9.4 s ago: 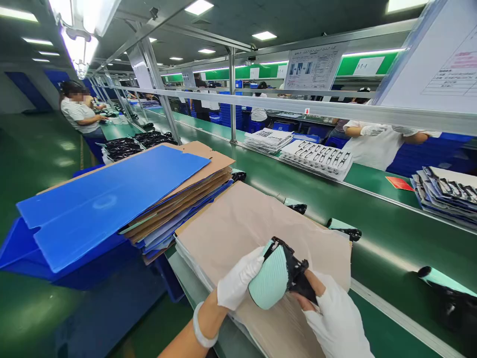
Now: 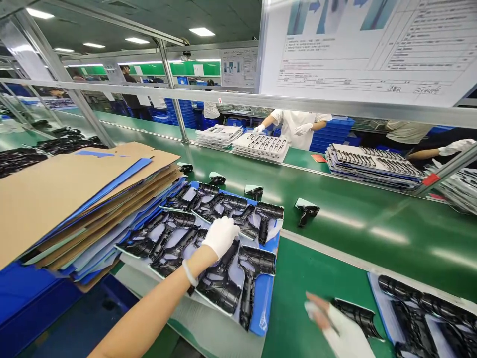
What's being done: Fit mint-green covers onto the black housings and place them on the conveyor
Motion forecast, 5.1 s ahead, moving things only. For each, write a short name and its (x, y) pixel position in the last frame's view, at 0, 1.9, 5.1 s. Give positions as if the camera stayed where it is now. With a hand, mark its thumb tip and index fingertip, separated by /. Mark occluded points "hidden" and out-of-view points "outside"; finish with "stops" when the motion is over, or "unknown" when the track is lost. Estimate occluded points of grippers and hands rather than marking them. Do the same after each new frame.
mint and black housing half: (243, 223) (211, 237) (239, 269)
mint and black housing half: (268, 217) (232, 247) (248, 256)
left hand: (237, 233)/(236, 235) (209, 230)/(229, 220) (240, 277)/(227, 225)

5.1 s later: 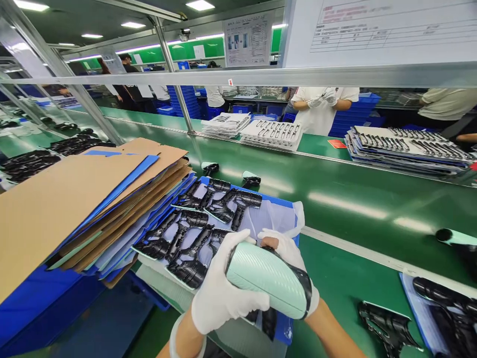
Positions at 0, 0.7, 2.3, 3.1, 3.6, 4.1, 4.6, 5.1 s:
mint and black housing half: (265, 285) (258, 282) (255, 287) (271, 286) (304, 188) (302, 194) (288, 187) (288, 187)
mint and black housing half: (274, 268) (276, 272) (272, 279) (282, 281) (303, 185) (301, 191) (287, 184) (287, 184)
mint and black housing half: (222, 209) (222, 209) (222, 209) (222, 209) (222, 209) (215, 201) (191, 211) (223, 231)
mint and black housing half: (245, 204) (245, 204) (245, 204) (245, 204) (245, 204) (245, 204) (249, 195) (255, 235)
left hand: (269, 302)/(247, 233) (239, 251)/(246, 229) (256, 258)/(253, 229) (261, 262)/(257, 231) (209, 217)/(216, 214) (206, 211)/(211, 212) (181, 212)/(174, 202) (222, 239)/(220, 221)
right hand: (267, 251)/(261, 255) (276, 233)/(271, 223) unknown

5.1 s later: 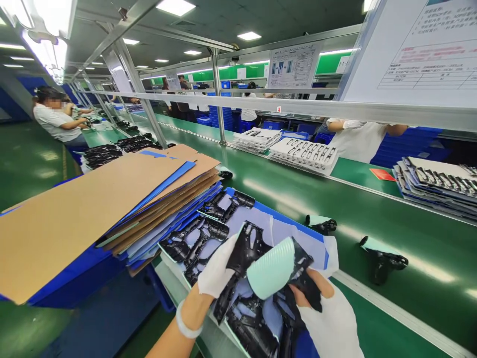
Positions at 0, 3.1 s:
mint and black housing half: (244, 254) (285, 322)
mint and black housing half: (280, 268) (295, 305)
left hand: (243, 262)/(242, 240) (299, 353)/(277, 263)
right hand: (299, 286)/(303, 269) (292, 286)/(285, 287)

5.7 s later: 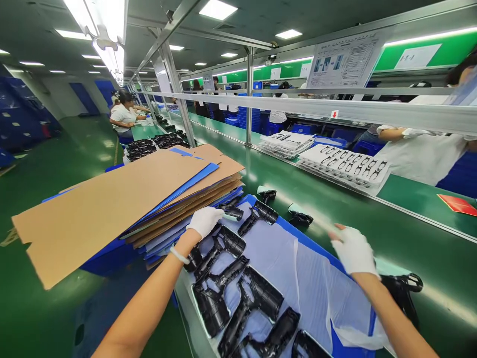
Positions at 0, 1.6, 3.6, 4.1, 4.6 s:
mint and black housing half: (230, 210) (293, 320) outside outside outside
mint and black housing half: (260, 214) (319, 337) outside outside outside
left hand: (225, 214)/(223, 216) (288, 339)/(314, 310) outside/(293, 301) outside/(297, 313) outside/(309, 330)
right hand: (330, 233)/(331, 230) outside/(351, 346) outside unknown

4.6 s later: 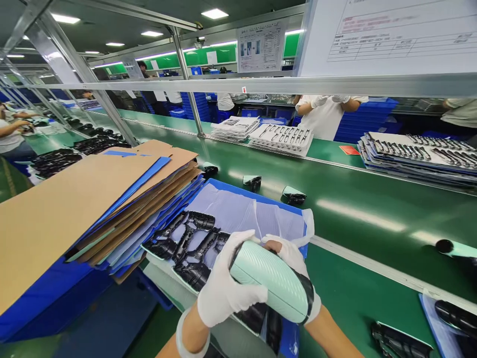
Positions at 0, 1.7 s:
mint and black housing half: (277, 271) (280, 282)
left hand: (268, 298)/(252, 234) (245, 236)/(263, 235)
right hand: (270, 257)/(266, 259) (292, 256)/(280, 253)

